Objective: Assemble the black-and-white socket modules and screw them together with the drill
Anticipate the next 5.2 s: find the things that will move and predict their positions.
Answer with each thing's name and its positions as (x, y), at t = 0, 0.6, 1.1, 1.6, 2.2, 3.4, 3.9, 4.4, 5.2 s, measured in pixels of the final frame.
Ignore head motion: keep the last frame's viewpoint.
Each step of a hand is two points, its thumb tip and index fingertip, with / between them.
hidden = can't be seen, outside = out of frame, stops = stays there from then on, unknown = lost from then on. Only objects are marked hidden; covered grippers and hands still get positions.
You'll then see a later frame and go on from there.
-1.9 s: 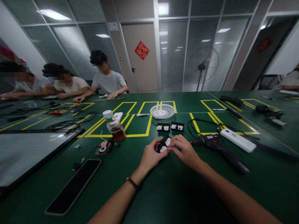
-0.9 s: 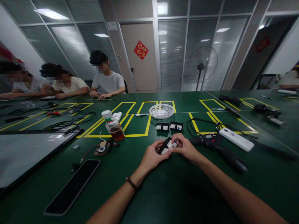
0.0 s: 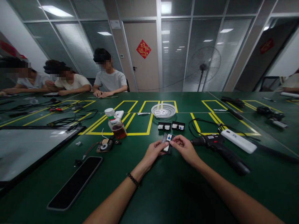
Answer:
black-and-white socket module: (167, 143) (168, 143) (168, 145) (167, 144) (169, 143) (163, 139) (155, 128) (154, 127) (148, 127)
left hand: (167, 143)/(169, 142) (166, 142)/(169, 144) (166, 142)/(169, 144) (167, 142)/(169, 142) (167, 142)/(169, 143) (162, 140)/(161, 137) (153, 131)/(152, 127) (153, 130)/(150, 122) (159, 135)/(155, 125)
right hand: (172, 143)/(172, 142) (172, 143)/(172, 148) (172, 144)/(173, 148) (172, 144)/(173, 148) (172, 143)/(173, 147) (180, 135)/(176, 145) (183, 135)/(179, 143) (183, 135)/(179, 142) (178, 128)/(179, 122)

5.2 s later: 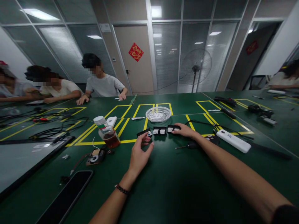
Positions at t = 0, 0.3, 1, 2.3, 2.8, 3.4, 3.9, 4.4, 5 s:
black-and-white socket module: (174, 129) (175, 129) (165, 153) (154, 143) (149, 140) stops
black cordless drill: hidden hidden hidden (228, 135) (212, 134) (201, 151) (200, 152) (200, 154) (201, 156)
left hand: (153, 141)/(149, 131) (156, 146)/(152, 133) (165, 159)/(169, 150) (155, 144)/(157, 142) (151, 141)/(152, 138) (149, 140)/(147, 135) (150, 141)/(148, 136) (152, 143)/(145, 136) (152, 143)/(145, 137)
right hand: (174, 131)/(174, 125) (175, 131)/(175, 126) (170, 158)/(165, 143) (224, 143)/(225, 136) (213, 135)/(200, 133) (196, 157)/(189, 154) (195, 158)/(188, 155) (195, 161)/(188, 157) (195, 162)/(189, 157)

